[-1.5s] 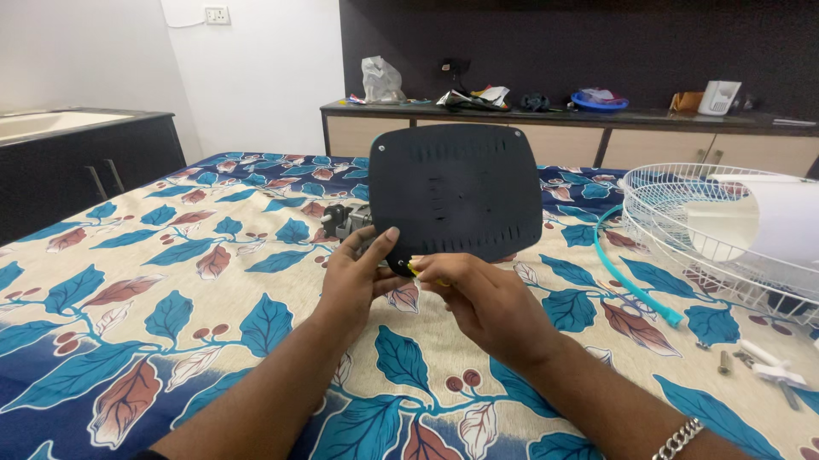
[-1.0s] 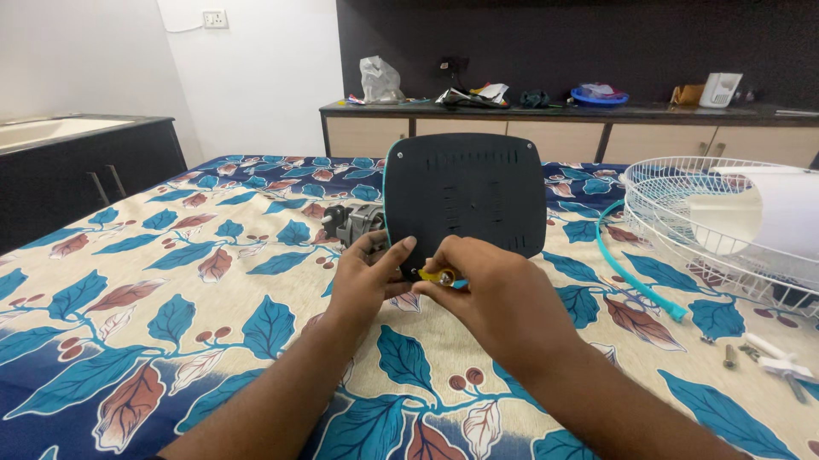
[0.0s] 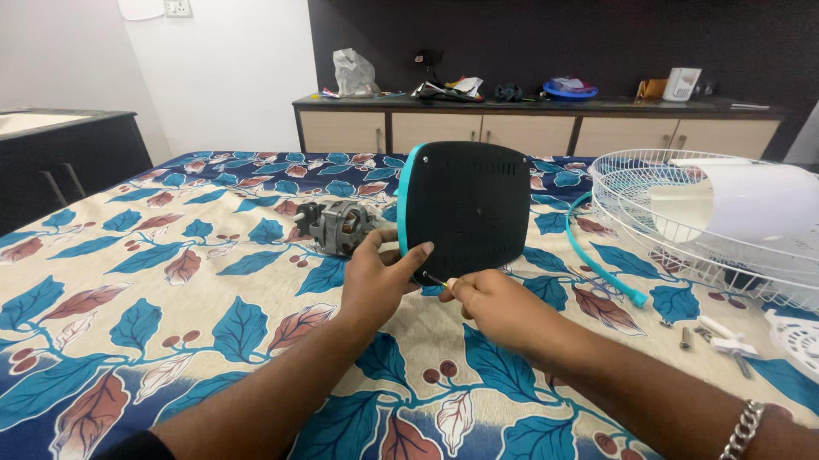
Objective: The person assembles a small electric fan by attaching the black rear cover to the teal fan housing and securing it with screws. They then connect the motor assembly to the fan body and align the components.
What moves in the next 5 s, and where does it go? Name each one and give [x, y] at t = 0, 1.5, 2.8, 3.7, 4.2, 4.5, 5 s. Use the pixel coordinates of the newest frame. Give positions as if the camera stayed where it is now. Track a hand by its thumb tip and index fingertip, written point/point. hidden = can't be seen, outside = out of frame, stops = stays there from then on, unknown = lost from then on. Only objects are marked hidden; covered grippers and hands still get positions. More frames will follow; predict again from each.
teal fan base with black cover: [465, 211] [456, 220] [441, 236] stops
yellow screwdriver: [449, 284] [442, 292] [607, 307] [691, 321] [670, 328] stops
left hand: [426, 249]/[405, 239] [423, 262]/[403, 253] [320, 216]/[311, 217] [324, 174]/[318, 171] [313, 225]/[292, 208] [285, 233]/[266, 234] [323, 263]/[348, 187]
right hand: [451, 285]/[440, 300] [455, 295]/[443, 315] [603, 328]/[607, 314] [680, 349]/[689, 342] [629, 306]/[641, 305] [556, 282]/[583, 240] [476, 243]/[471, 129]

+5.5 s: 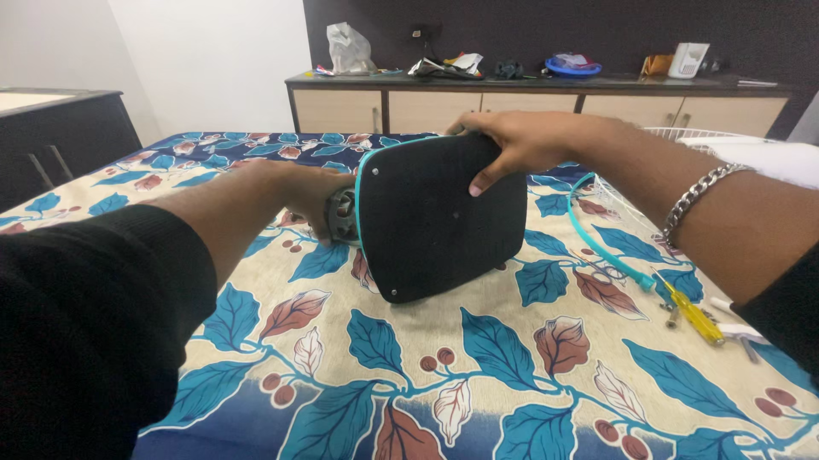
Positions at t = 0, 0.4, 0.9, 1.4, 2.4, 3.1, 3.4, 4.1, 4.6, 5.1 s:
teal fan base with black cover: [443, 215] [459, 219] [470, 235] [486, 227] [503, 160] [522, 164] [522, 165] [518, 160] [514, 169] [514, 173]
grey metal fan motor: [343, 215] [339, 218] [332, 226] [342, 226] [308, 269] [316, 269] [313, 266] [312, 268] [318, 269] [317, 261]
left hand: [320, 247]/[363, 190] [319, 255]/[352, 198] [310, 256]/[355, 201] [310, 252]/[360, 207] [274, 302]/[336, 241] [282, 300]/[345, 245] [272, 288]/[345, 241] [279, 275]/[347, 242] [288, 290]/[356, 243] [278, 303]/[348, 220]
right hand: [475, 195]/[451, 138] [493, 183]/[463, 132] [505, 189]/[462, 141] [513, 170]/[497, 130] [536, 192]/[560, 129] [543, 184]/[581, 152] [541, 186]/[578, 153] [541, 178]/[576, 137] [537, 194]/[571, 147] [537, 206]/[576, 162]

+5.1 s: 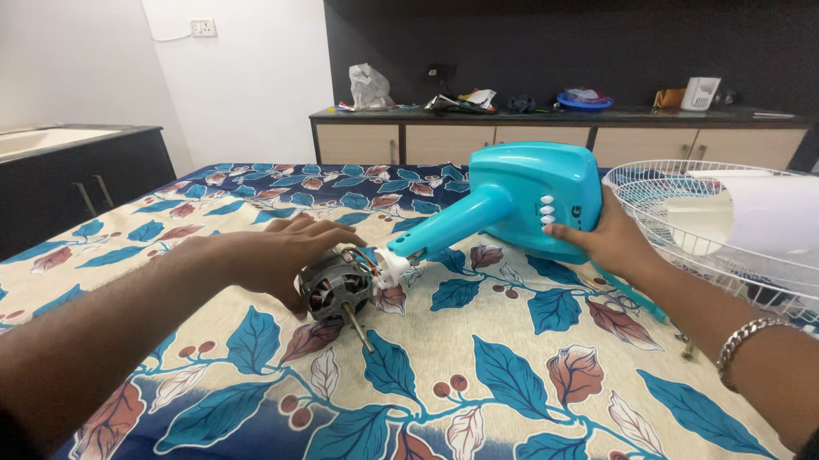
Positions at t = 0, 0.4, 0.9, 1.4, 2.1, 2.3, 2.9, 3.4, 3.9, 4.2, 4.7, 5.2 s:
teal fan base with black cover: [525, 202] [531, 206] [531, 206] [531, 206] [531, 208] [528, 212] [539, 203] [446, 131] [231, 244] [200, 277] [239, 267] [239, 236]
grey metal fan motor: [337, 284] [341, 288] [341, 288] [341, 288] [341, 288] [338, 294] [341, 291] [378, 294] [506, 271] [499, 258] [496, 271] [492, 271]
left hand: [299, 324]/[366, 246] [325, 303]/[328, 227] [408, 249]/[393, 196] [429, 263]/[405, 256] [437, 246]/[404, 250] [437, 246]/[408, 251] [437, 233]/[408, 246] [399, 186]/[390, 224] [395, 234]/[402, 245] [403, 235]/[401, 242] [407, 260]/[406, 270] [433, 264]/[400, 221]
right hand: [548, 234]/[586, 192] [556, 224]/[632, 183] [499, 307]/[511, 299] [491, 309]/[504, 306] [357, 351]/[376, 377] [334, 350]/[343, 373] [357, 305]/[352, 319] [436, 269]/[446, 293] [519, 180]/[538, 196] [501, 171]/[520, 193] [478, 204]/[470, 217] [482, 225]/[484, 252]

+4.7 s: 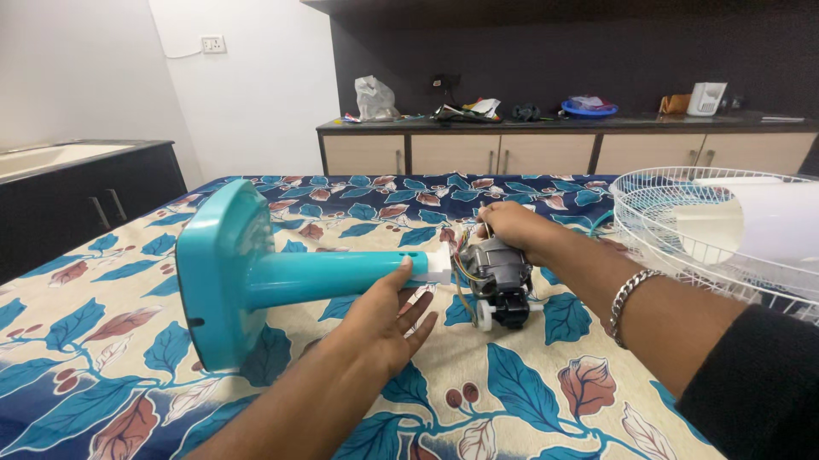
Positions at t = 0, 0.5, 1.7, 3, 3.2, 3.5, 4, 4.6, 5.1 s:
teal fan base with black cover: [243, 275] [243, 244] [260, 244] [271, 237] [270, 235] [269, 232] [267, 237] stops
left hand: [408, 265]/[408, 275] [433, 268]/[400, 227] [407, 331]/[402, 270] stops
right hand: [477, 209]/[469, 221] [482, 229]/[484, 256] [488, 285]/[489, 267] [492, 270]/[495, 272] [493, 271]/[504, 272] [493, 268]/[500, 266] [550, 235]/[549, 246] [709, 356]/[702, 344] [747, 351]/[748, 344]

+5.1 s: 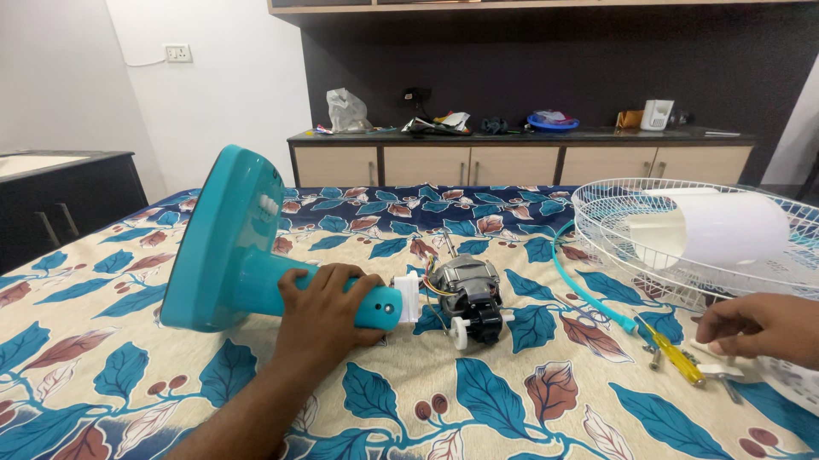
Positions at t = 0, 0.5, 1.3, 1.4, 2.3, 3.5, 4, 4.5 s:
metal bolt: [655, 359] [655, 359] [655, 359] [655, 359] [655, 359] [637, 351] [502, 312] [392, 305]
right hand: [706, 349]/[706, 342] [696, 356]/[706, 362] [689, 368]/[713, 370] [684, 366]/[704, 367] [708, 276]/[704, 300] [635, 353]/[630, 348] [505, 295]/[520, 311] [409, 299]/[394, 307]

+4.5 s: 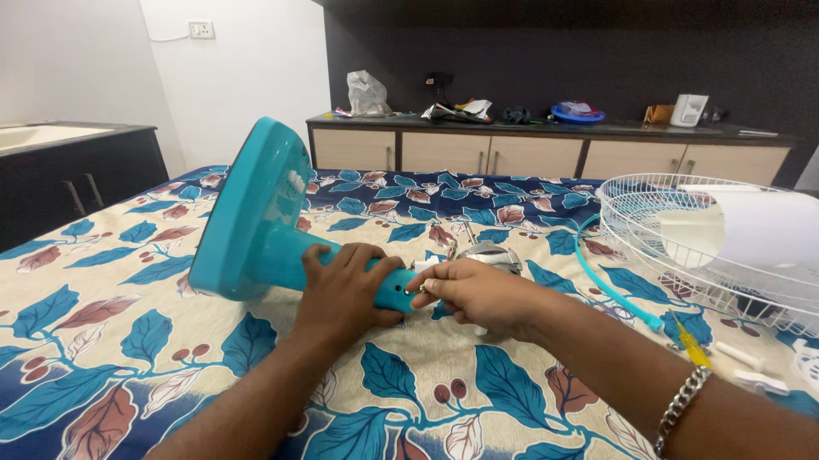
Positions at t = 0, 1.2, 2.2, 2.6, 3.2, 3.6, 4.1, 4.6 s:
teal fan base with black cover: [260, 225] [261, 224] [231, 229] [222, 226] [227, 241] [215, 233] stops
grey metal fan motor: [493, 259] [486, 281] [497, 281] [493, 282] [465, 326] stops
left hand: [399, 320]/[399, 268] [404, 316]/[397, 268] [399, 306]/[379, 273] [401, 291]/[403, 239] [405, 276]/[413, 259] [404, 266]/[418, 268] [385, 279]/[402, 265] [382, 277]/[399, 253]
right hand: [430, 284]/[413, 292] [470, 251]/[508, 244] [485, 265]/[490, 260] [481, 330]/[517, 272] [488, 245]/[489, 261] [416, 207]/[424, 263] [398, 234]/[429, 272] [398, 234]/[410, 285]

